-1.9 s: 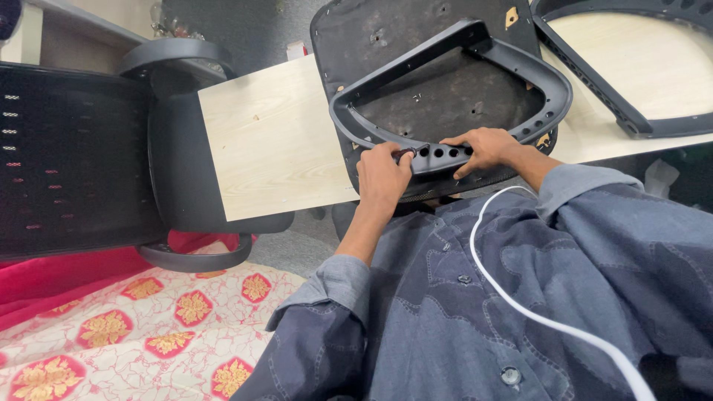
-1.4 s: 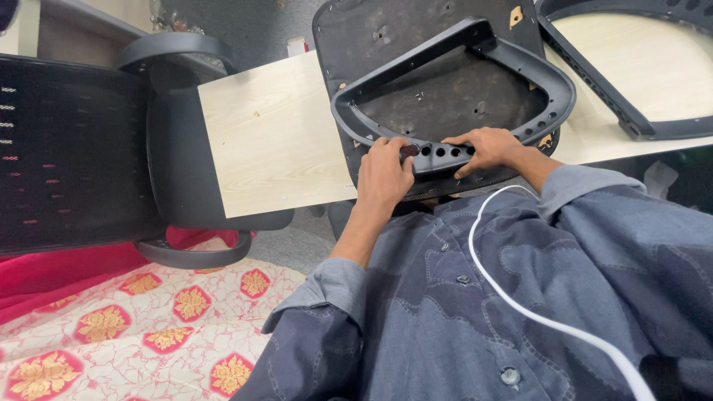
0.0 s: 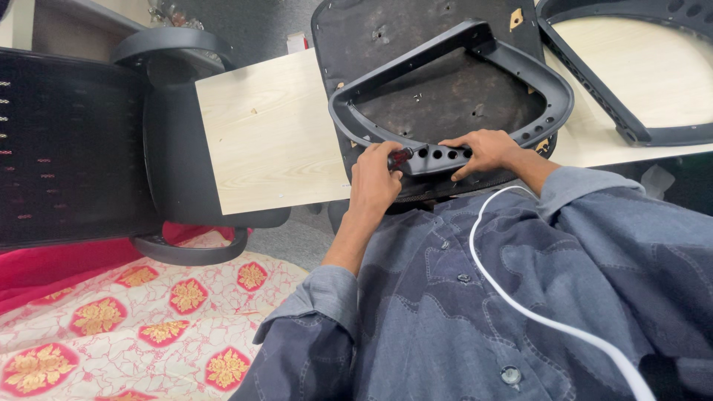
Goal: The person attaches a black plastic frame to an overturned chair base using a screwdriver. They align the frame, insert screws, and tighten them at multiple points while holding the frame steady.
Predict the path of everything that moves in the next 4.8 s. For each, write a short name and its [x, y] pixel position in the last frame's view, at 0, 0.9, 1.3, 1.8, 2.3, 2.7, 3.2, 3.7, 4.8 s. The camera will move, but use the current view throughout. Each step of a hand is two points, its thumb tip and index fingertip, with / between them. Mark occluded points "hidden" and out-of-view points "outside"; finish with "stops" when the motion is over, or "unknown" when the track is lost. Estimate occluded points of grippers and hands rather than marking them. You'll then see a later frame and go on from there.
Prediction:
left hand: [399, 173]/[396, 148] [399, 169]/[398, 146] [403, 157]/[387, 150] [401, 168]/[391, 147] [406, 173]/[389, 153] [402, 166]/[387, 146] [402, 171]/[387, 151] [402, 156]/[389, 148] [395, 171]/[388, 150]

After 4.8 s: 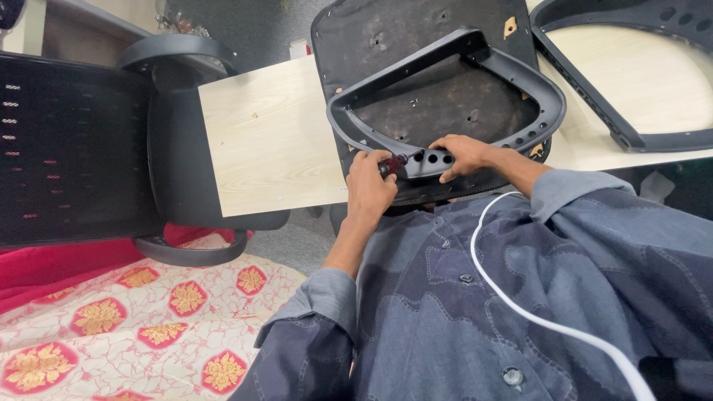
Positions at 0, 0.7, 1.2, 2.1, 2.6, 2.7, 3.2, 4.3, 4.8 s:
red and black screwdriver: [391, 165] [388, 163] [391, 166] [401, 170] [399, 169] [400, 169] [405, 155] [401, 149] [399, 151]
left hand: [394, 176]/[387, 155] [395, 159]/[383, 162] [393, 176]/[385, 157] [402, 184]/[393, 160] [388, 157]/[388, 171] [392, 158]/[392, 178] [416, 149]/[400, 147] [410, 146]/[394, 145] [404, 163]/[391, 143]

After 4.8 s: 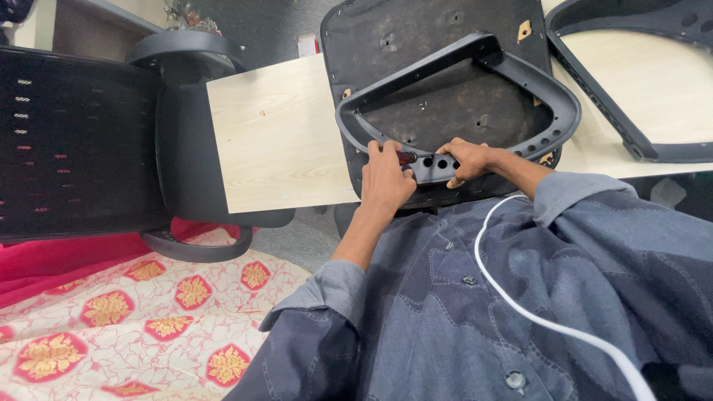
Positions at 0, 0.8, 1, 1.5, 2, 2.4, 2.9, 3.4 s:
red and black screwdriver: [404, 157] [402, 167] [402, 165] [404, 152] [409, 149] [407, 139] [409, 142] [403, 169]
left hand: [409, 168]/[397, 148] [409, 169]/[395, 164] [401, 177]/[394, 158] [417, 147]/[402, 148] [415, 156]/[406, 142] [411, 127]/[390, 126] [412, 108]/[396, 141] [402, 159]/[395, 181]

